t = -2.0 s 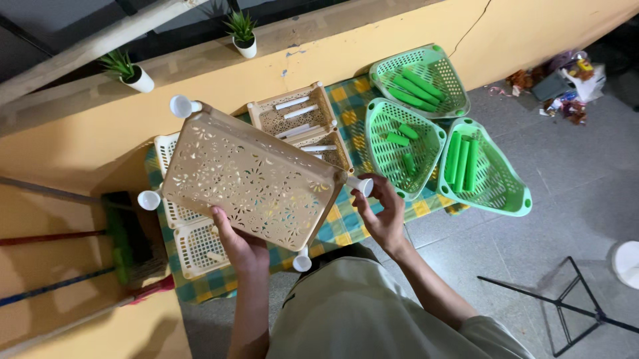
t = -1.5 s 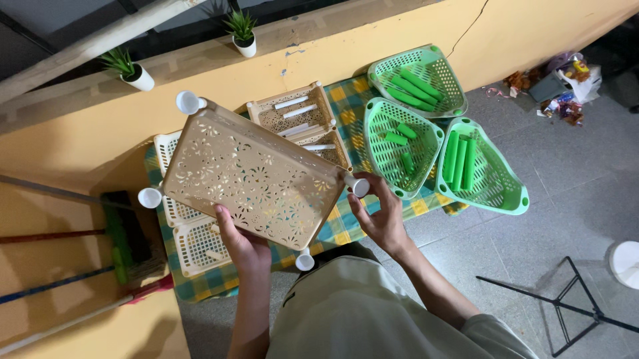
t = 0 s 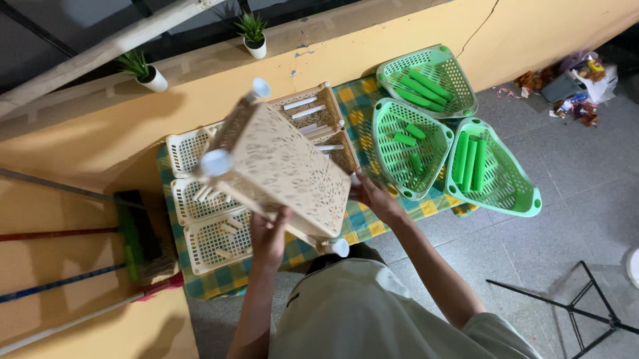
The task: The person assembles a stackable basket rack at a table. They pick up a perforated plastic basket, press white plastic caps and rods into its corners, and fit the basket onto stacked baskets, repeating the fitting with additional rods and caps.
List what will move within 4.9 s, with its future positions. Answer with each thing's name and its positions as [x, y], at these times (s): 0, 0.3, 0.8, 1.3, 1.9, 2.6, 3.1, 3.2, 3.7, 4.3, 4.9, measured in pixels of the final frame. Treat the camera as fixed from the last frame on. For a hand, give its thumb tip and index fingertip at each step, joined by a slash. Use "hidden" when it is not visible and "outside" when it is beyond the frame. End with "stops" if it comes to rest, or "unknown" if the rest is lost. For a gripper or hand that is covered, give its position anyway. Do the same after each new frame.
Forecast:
tan perforated basket with white feet: [285, 175] [323, 169] [339, 215] [339, 225] [335, 217] stops
white plastic rod: hidden hidden [311, 165] [311, 165] [311, 165] [311, 165] [311, 165] [311, 165] [311, 165] [320, 167] [353, 185]
left hand: [288, 206]/[288, 203] [331, 214]/[328, 210] [352, 245]/[359, 233] [309, 228]/[297, 213] [305, 223]/[297, 224] [303, 231]/[295, 234] [302, 243]/[293, 240] [304, 245]/[293, 241] [302, 247]/[288, 241] [292, 245]/[278, 240] [336, 182]/[333, 172]
right hand: [360, 170]/[342, 177] [394, 162]/[370, 166] [378, 198]/[380, 193] [362, 203]/[361, 198] [363, 199]/[363, 198] [353, 195]/[356, 177] [326, 184]/[324, 180] [324, 184]/[320, 178] [321, 178]/[322, 175] [325, 172]/[323, 164] [357, 197]/[355, 188]

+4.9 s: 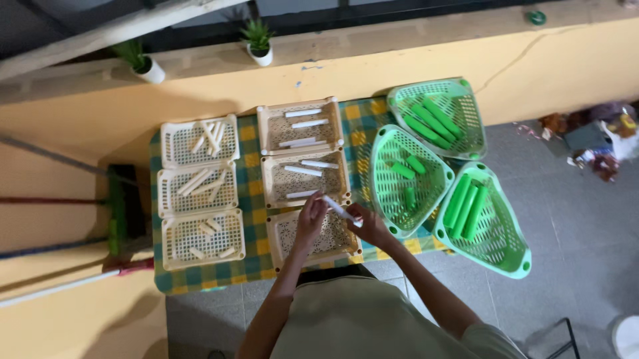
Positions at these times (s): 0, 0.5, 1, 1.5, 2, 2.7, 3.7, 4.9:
tan perforated basket with white feet: [318, 235] [318, 235] [317, 231] [319, 231] [322, 233] [323, 234] [323, 235] [337, 216]
white plastic rod: [340, 210] [353, 217] [362, 201] [360, 204] [360, 201] hidden hidden [356, 225]
left hand: [325, 203]/[325, 191] [303, 218]/[295, 208] [287, 241]/[277, 231] [289, 238]/[276, 226] [289, 239]/[281, 229] [289, 241]/[281, 232] [290, 240]/[287, 231] [287, 248]/[290, 239]
right hand: [345, 221]/[345, 211] [353, 221]/[358, 221] [354, 200]/[363, 199] [356, 204]/[361, 202] [357, 204]/[361, 201] [356, 206]/[359, 197] [349, 209]/[351, 194] [363, 239]/[363, 219]

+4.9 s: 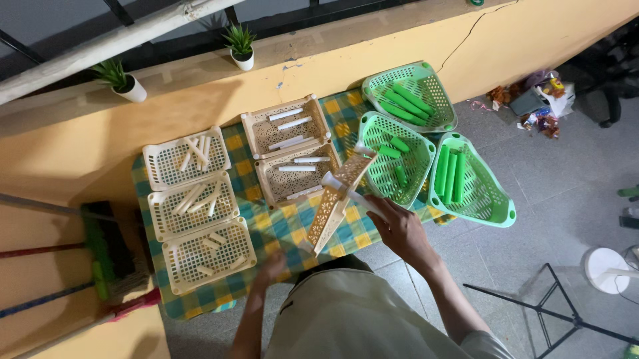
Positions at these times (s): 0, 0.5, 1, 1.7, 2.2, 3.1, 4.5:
tan perforated basket with white feet: [337, 201] [314, 204] [310, 209] [305, 212] [303, 215] [303, 210] [297, 225]
white plastic rod: [361, 200] [336, 221] [328, 229] [325, 226] [324, 231] [323, 235] [321, 245]
left hand: [289, 250]/[289, 242] [297, 197]/[311, 177] [296, 192]/[316, 197] [294, 183]/[309, 200] [295, 185]/[308, 203] [298, 190]/[314, 195] [296, 223]/[331, 193]
right hand: [369, 215]/[366, 195] [347, 234]/[340, 213] [333, 244]/[344, 240] [326, 239]/[335, 232] [323, 238]/[328, 237] [330, 243]/[335, 254] [320, 252]/[328, 257]

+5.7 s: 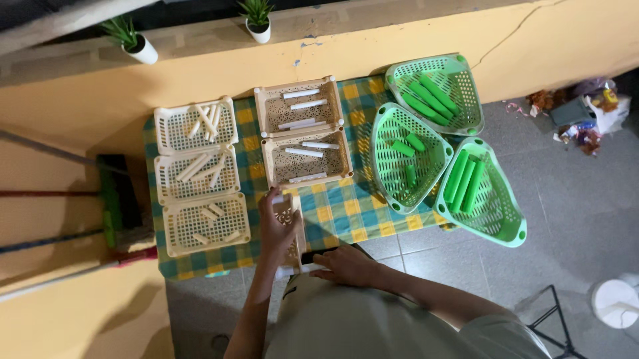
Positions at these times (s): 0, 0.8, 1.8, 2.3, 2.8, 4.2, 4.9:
tan perforated basket with white feet: [290, 232] [296, 224] [296, 224] [293, 221] [293, 217] stops
white plastic rod: [318, 267] [336, 253] [335, 254] [332, 250] [331, 243] stops
white plastic rod: [308, 177] [308, 177] [303, 179] [332, 182] [323, 180] [324, 182] [322, 177]
left hand: [299, 211]/[278, 187] [307, 200]/[288, 181] [305, 203]/[289, 184] [303, 197]/[288, 179] [301, 191]/[286, 173] stops
right hand: [314, 276]/[322, 265] [321, 180]/[324, 178] [311, 179]/[312, 171] [350, 190]/[346, 182] [343, 185]/[338, 177] stops

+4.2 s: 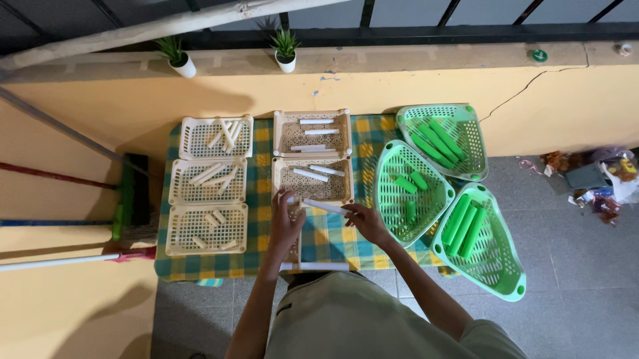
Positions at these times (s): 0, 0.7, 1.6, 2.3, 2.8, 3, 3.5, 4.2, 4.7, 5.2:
white plastic rod: [324, 266] [326, 269] [326, 269] [326, 270] [325, 270] [324, 271] [323, 274] [327, 278] stops
left hand: [303, 211]/[292, 191] [306, 212]/[294, 193] [307, 212]/[298, 193] [307, 214]/[301, 195] [305, 214]/[299, 196] [306, 215]/[300, 197] [304, 218]/[298, 201] [316, 221]/[290, 190] [317, 217]/[304, 195] [317, 220]/[305, 197]
right hand: [347, 214]/[343, 206] [345, 213]/[343, 203] [348, 223]/[346, 213] [347, 214]/[345, 204] [332, 210]/[334, 203] [328, 211]/[333, 205] [321, 211]/[327, 212] [316, 214]/[326, 210] [317, 213]/[332, 209] [317, 214]/[331, 213]

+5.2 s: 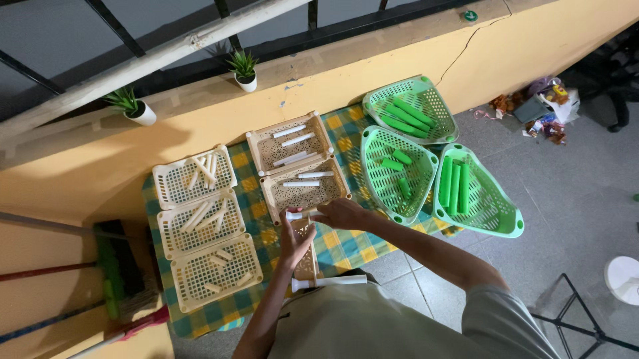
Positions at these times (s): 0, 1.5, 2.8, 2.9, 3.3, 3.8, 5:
tan perforated basket with white feet: [304, 249] [302, 252] [303, 258] [307, 261] [315, 238] [292, 214] [296, 259]
white plastic rod: [341, 280] [339, 285] [342, 291] [348, 297] [367, 288] [356, 266] [318, 221]
white plastic rod: [318, 213] [317, 216] [327, 222] [330, 224] [356, 224] hidden [325, 272]
left hand: [315, 226]/[296, 207] [315, 229]/[295, 208] [278, 227]/[276, 215] [267, 228]/[277, 221] [281, 220]/[292, 218] [261, 179]/[278, 177] [283, 227]/[273, 219]
right hand: [313, 220]/[325, 215] [315, 222]/[328, 220] [320, 228]/[326, 222] [324, 231]/[329, 226] [351, 231]/[349, 222] [354, 277]/[353, 263] [324, 274]/[323, 268]

